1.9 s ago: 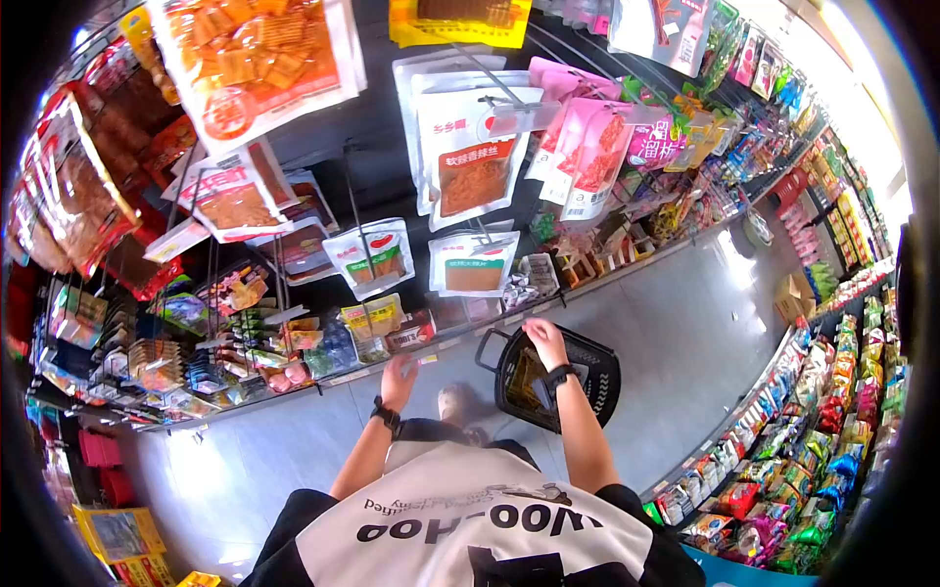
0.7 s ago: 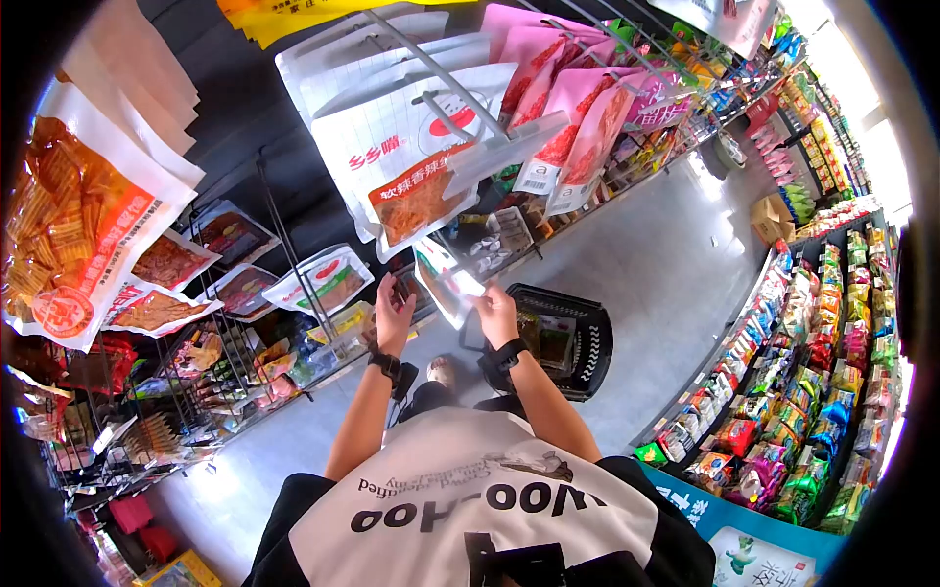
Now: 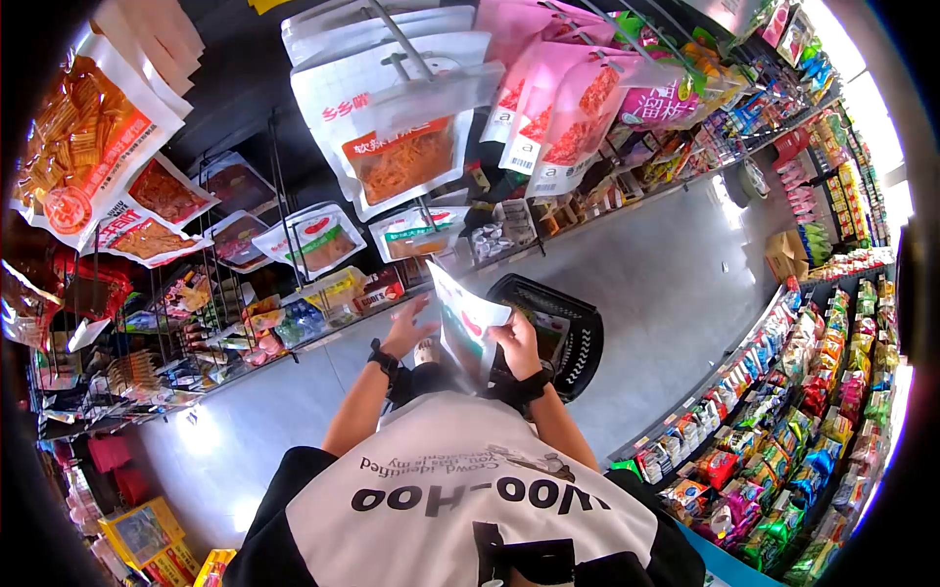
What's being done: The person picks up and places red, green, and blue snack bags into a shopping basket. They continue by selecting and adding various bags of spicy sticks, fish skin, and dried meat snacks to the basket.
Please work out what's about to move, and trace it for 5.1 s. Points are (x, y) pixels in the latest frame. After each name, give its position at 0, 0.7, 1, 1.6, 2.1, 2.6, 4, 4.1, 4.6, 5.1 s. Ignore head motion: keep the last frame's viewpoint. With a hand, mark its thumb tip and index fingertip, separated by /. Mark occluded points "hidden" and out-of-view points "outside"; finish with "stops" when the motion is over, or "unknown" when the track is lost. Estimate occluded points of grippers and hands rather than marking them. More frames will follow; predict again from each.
white snack bag with green label: (467, 326) (548, 333) (567, 348) (534, 361) (510, 377) (518, 358) (516, 330) stops
left hand: (438, 326)/(424, 295) (507, 360)/(504, 335) (533, 375)/(522, 367) (510, 391)/(503, 388) (497, 391)/(494, 389) (506, 372)/(497, 371) (516, 350)/(513, 353) (518, 350)/(511, 353) (478, 339)/(475, 339) (565, 184)/(504, 132)
right hand: (492, 330)/(493, 318) (601, 339)/(589, 326) (622, 344)/(608, 334) (575, 371)/(551, 372) (516, 403)/(518, 399) (522, 383)/(529, 378) (570, 398)/(576, 393) (570, 404)/(575, 399) (583, 378)/(584, 375) (627, 160)/(635, 136)

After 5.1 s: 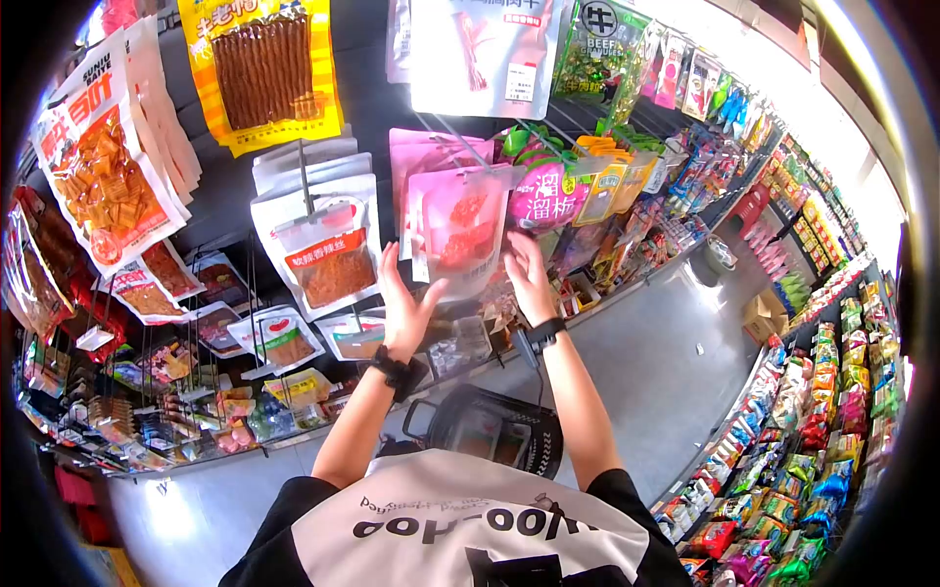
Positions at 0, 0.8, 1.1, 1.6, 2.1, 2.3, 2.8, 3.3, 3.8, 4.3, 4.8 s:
pink dried meat bag: (461, 229) (471, 262) (475, 316) (485, 437) (480, 495) (478, 497) (511, 463) (516, 446) stops
left hand: (442, 284)/(391, 248) (450, 275)/(431, 257) (461, 327)/(441, 312) (490, 426)/(470, 420) (481, 483)/(467, 479) (486, 484)/(471, 483) (513, 459)/(497, 451) (441, 478)/(435, 480) (414, 459)/(406, 451) (368, 399)/(366, 394) (290, 296)/(258, 276)
right hand: (507, 258)/(516, 236) (499, 251)/(503, 237) (507, 310)/(511, 302) (509, 438)/(501, 441) (502, 495)/(494, 495) (493, 504)/(495, 504) (524, 469)/(540, 468) (515, 503)/(523, 500) (478, 473)/(481, 470) (412, 363)/(415, 347) (367, 251)/(390, 232)

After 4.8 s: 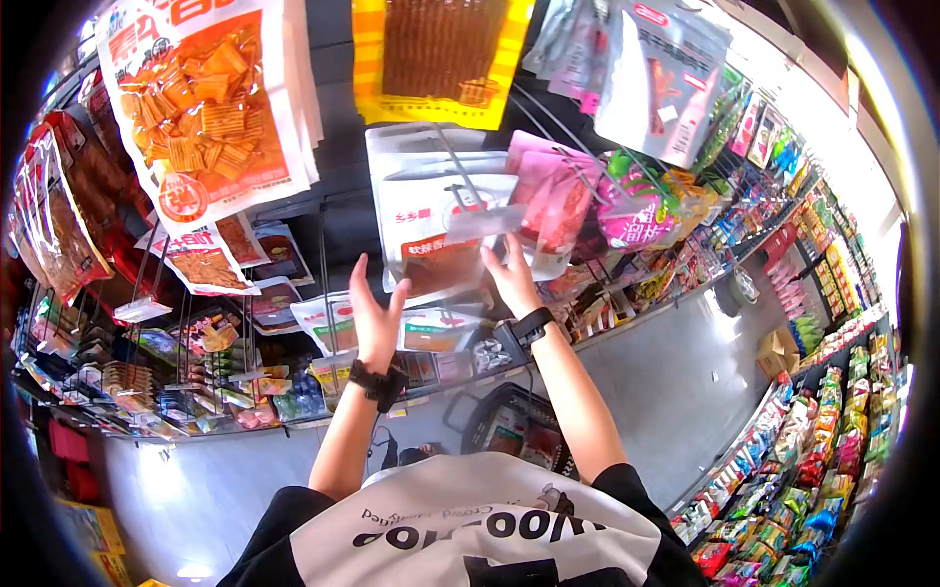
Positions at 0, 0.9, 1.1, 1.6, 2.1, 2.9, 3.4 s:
white snack bag with red label: (444, 242) (447, 269) (451, 281) (461, 325) (517, 404) (519, 487) (527, 447)
left hand: (402, 285)/(364, 258) (407, 283)/(391, 290) (405, 298)/(388, 307) (403, 334)/(395, 348) (475, 397)/(472, 407) (520, 499)/(507, 483) (519, 460)/(503, 442)
right hand: (485, 250)/(505, 233) (478, 260)/(482, 253) (482, 282)/(489, 270) (493, 335)/(499, 326) (541, 427)/(547, 408) (522, 515)/(527, 512) (535, 467)/(544, 465)

